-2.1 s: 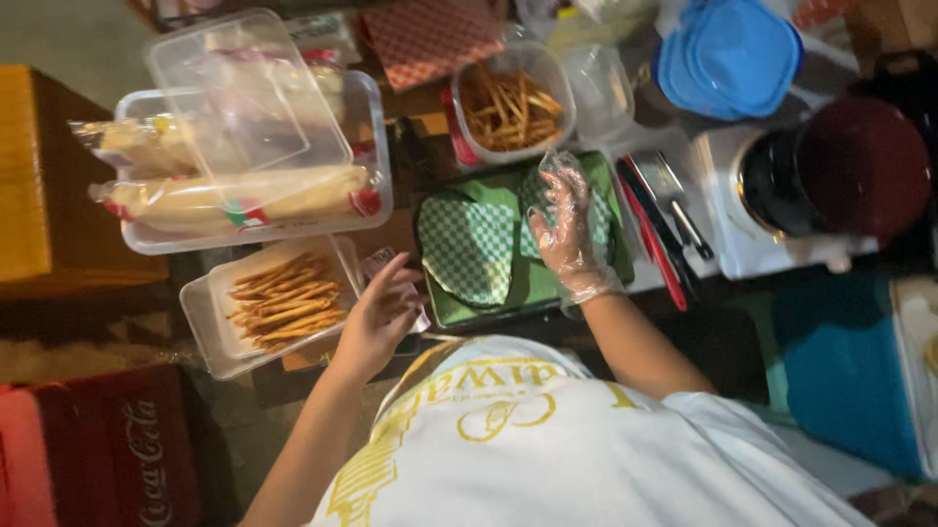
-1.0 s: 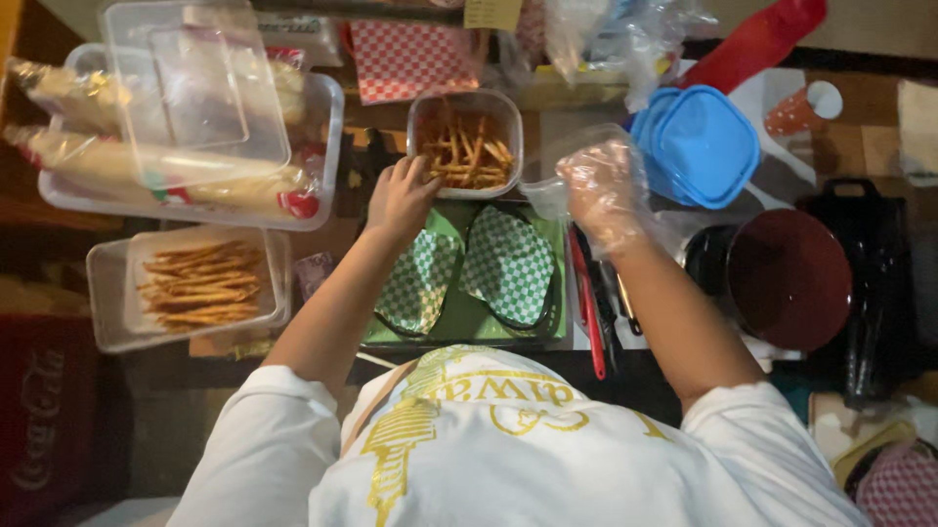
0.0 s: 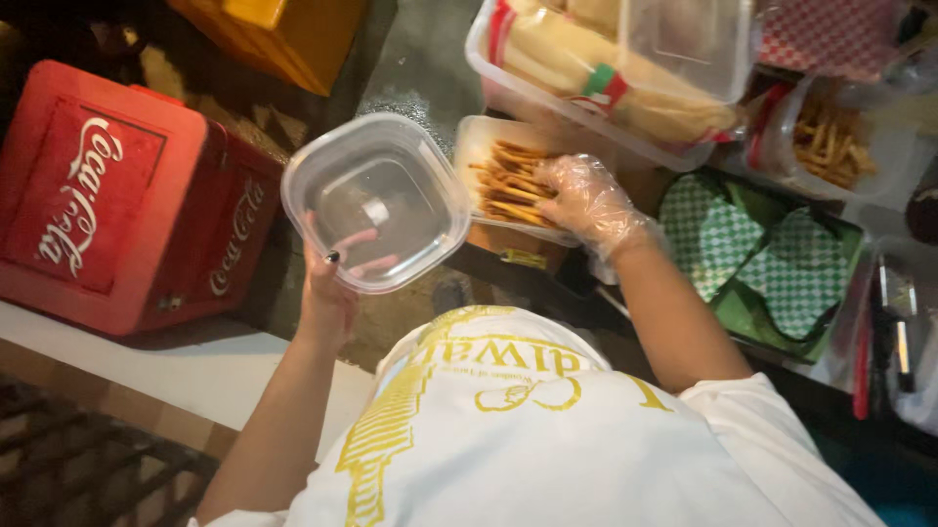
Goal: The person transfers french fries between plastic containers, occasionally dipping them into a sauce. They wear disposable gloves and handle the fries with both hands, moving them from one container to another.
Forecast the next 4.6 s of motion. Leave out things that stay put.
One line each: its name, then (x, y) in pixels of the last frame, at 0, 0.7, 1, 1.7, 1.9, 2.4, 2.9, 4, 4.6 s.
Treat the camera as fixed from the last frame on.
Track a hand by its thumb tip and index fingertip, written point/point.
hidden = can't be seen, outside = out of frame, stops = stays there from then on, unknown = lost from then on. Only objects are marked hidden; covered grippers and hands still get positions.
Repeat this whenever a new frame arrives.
clear square plastic container: (375, 202) (410, 199) (443, 195) (397, 203) (398, 205) (406, 209) (409, 200) (391, 203) (370, 198)
bunch of french fries: (516, 181) (522, 187) (449, 203) (419, 210) (418, 212) (426, 216) (422, 210) (404, 212) (387, 209)
left hand: (332, 254)/(308, 209) (367, 232)/(356, 195) (397, 229)/(390, 192) (355, 243)/(353, 210) (356, 245)/(356, 211) (364, 243)/(363, 211) (364, 242)/(367, 206) (353, 244)/(349, 211) (334, 246)/(338, 209)
right hand: (540, 199)/(538, 166) (548, 173)/(547, 142) (478, 176)/(485, 152) (538, 203)/(540, 185) (541, 189)/(537, 163) (532, 181)/(530, 179) (459, 135)/(460, 104) (527, 177)/(522, 166) (515, 190)/(515, 176)

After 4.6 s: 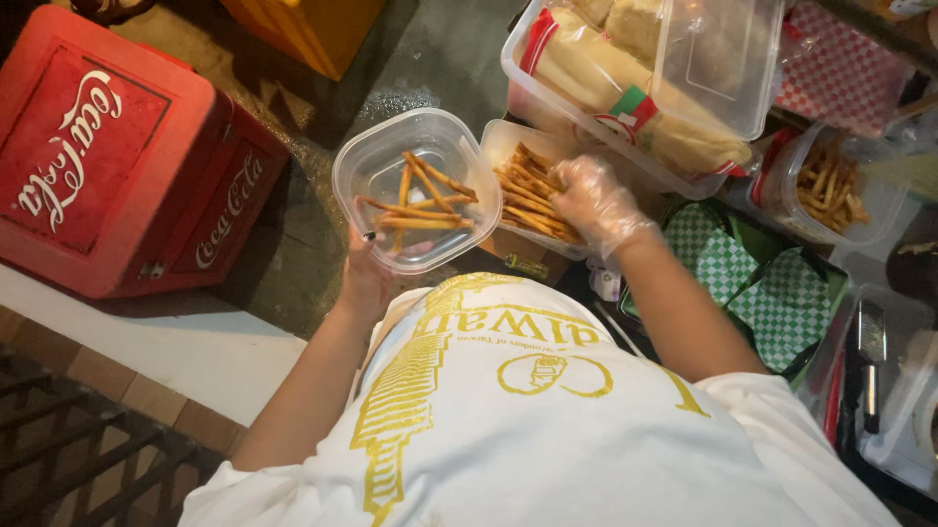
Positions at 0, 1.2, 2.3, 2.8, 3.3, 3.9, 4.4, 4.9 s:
clear square plastic container: (418, 190) (441, 191) (423, 194) (425, 196) (468, 179) (441, 179) (443, 183) (477, 179)
bunch of french fries: (421, 199) (441, 201) (428, 198) (429, 201) (465, 181) (439, 186) (440, 190) (472, 186)
left hand: (369, 236)/(364, 192) (389, 233)/(386, 188) (375, 235)/(371, 194) (383, 237)/(371, 197) (411, 216)/(404, 172) (391, 219)/(390, 173) (392, 216)/(385, 178) (425, 208)/(415, 166)
right hand: (551, 192)/(551, 177) (529, 131)/(532, 111) (544, 200)/(545, 179) (555, 190)/(558, 156) (516, 163)/(514, 129) (582, 189)/(589, 169) (589, 191)/(597, 165) (558, 144)/(566, 113)

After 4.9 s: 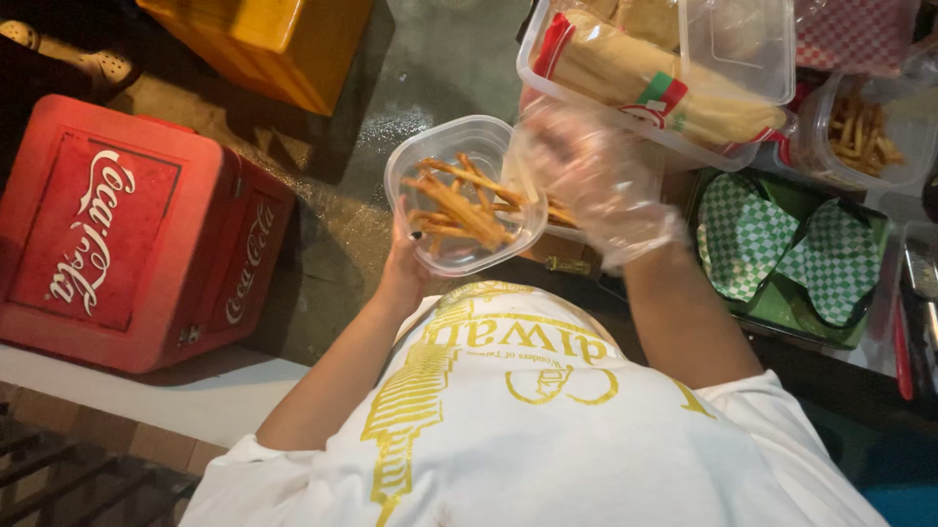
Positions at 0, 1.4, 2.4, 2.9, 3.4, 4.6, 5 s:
clear square plastic container: (466, 195) (462, 197) (453, 194) (442, 193) (426, 197) stops
bunch of french fries: (462, 202) (459, 204) (448, 204) (438, 202) (425, 207) (431, 206) (433, 207)
left hand: (418, 233)/(404, 192) (417, 234)/(408, 190) (415, 232)/(402, 191) (400, 236)/(389, 195) (386, 242)/(378, 202) (390, 240)/(384, 199) (386, 237)/(387, 203)
right hand: (535, 152)/(537, 120) (544, 152)/(540, 128) (583, 174)/(582, 159) (579, 164)/(577, 153) (577, 187)/(577, 172) (566, 207)/(567, 185) (569, 212)/(566, 190)

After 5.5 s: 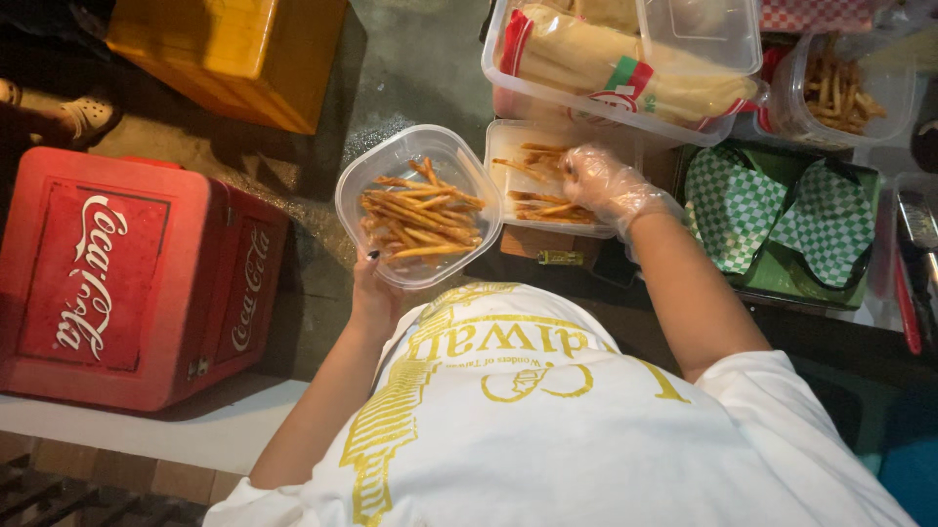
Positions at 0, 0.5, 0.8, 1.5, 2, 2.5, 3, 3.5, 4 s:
clear square plastic container: (418, 205) (484, 214) (527, 221) (538, 208) (618, 233) (650, 30) outside outside outside
clear rectangular plastic lid: (699, 26) (699, 26) (699, 26) (699, 26) (699, 26) (762, 11) (750, 42) (748, 33) (753, 31)
bunch of french fries: (419, 215) (472, 229) (519, 226) (550, 216) (618, 245) (639, 42) (670, 9) outside outside
left hand: (373, 256)/(379, 216) (427, 254)/(426, 208) (458, 255)/(463, 204) (494, 283)/(491, 230) (529, 263)/(534, 220) (544, 29)/(567, 36) outside outside outside
right hand: (568, 185)/(564, 167) (495, 182)/(489, 160) (569, 232)/(567, 179) (752, 256)/(751, 234) (719, 238)/(721, 220) (839, 70)/(842, 60) (807, 108)/(820, 84) (786, 104)/(805, 82) (794, 100)/(817, 77)

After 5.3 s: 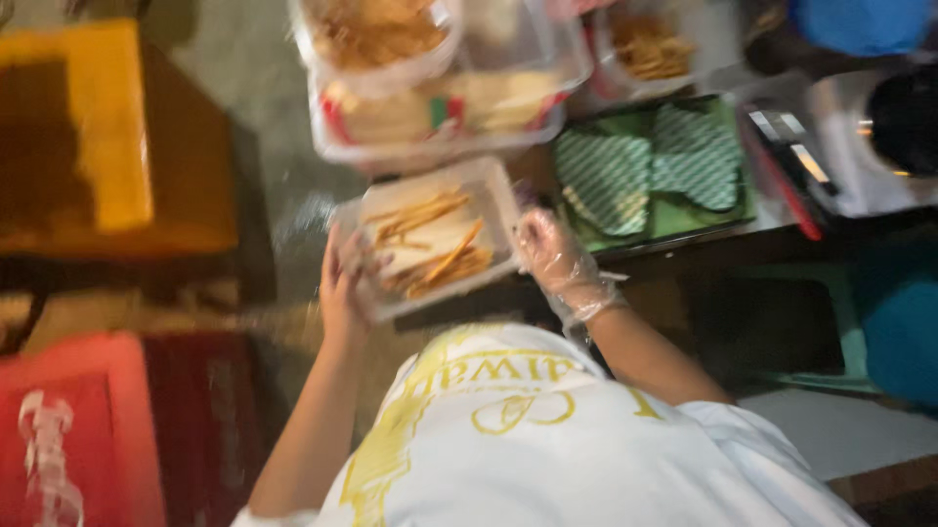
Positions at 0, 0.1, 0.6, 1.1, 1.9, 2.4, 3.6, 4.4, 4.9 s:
clear square tub full of fries: (649, 47) (649, 47) (649, 47) (649, 47) (649, 47) (649, 47) (715, 34) (740, 22) (716, 111)
shallow rectangular plastic tray: (431, 237) (433, 247) (419, 246) (534, 187) stops
left hand: (354, 259)/(334, 225) (357, 275)/(336, 239) (351, 263)/(336, 246) (791, 297)/(821, 242) (785, 147)/(781, 133) (702, 196)/(695, 157) (671, 248)/(670, 227) (625, 267)/(622, 242) (670, 196)/(636, 161)
right hand: (521, 231)/(525, 227) (535, 240)/(536, 239) (661, 260)/(656, 239) (659, 241)/(652, 235) (866, 178)/(908, 110) (781, 54)/(796, 22) (793, 33)/outside (809, 25)/(808, 5) (820, 95)/(817, 62)

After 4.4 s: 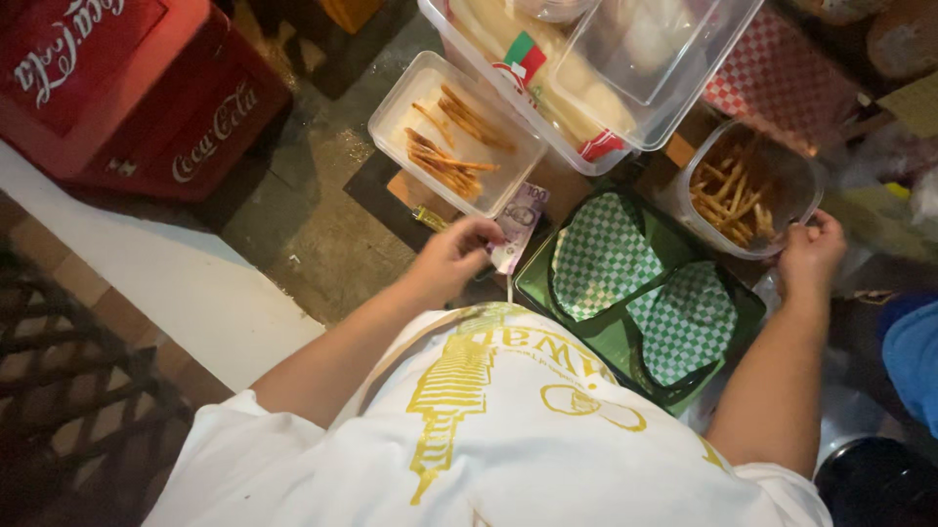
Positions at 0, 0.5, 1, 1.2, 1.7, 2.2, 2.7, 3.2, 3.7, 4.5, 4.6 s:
clear square tub full of fries: (753, 187) (672, 224) (495, 223) (425, 202) (413, 216) (432, 181) (273, 124) (266, 94) (263, 79) (248, 65) (248, 64)
left hand: (486, 256)/(500, 234) (567, 236)/(572, 194) (465, 242)/(473, 193) (414, 249)/(419, 198) (416, 265)/(416, 220) (358, 215)/(372, 166) (156, 112)/(192, 81) (143, 89)/(171, 53) (139, 80)/(169, 44) (118, 58)/(157, 23) (119, 59)/(156, 23)
right hand: (791, 226)/(804, 211) (739, 264)/(758, 238) (743, 293)/(757, 280) (729, 291)/(738, 277) (712, 285)/(725, 269) (466, 204)/(481, 187) (383, 88)/(383, 71) (446, 87)/(440, 61) (413, 92)/(400, 69) (400, 97)/(402, 86) (397, 98)/(399, 87)

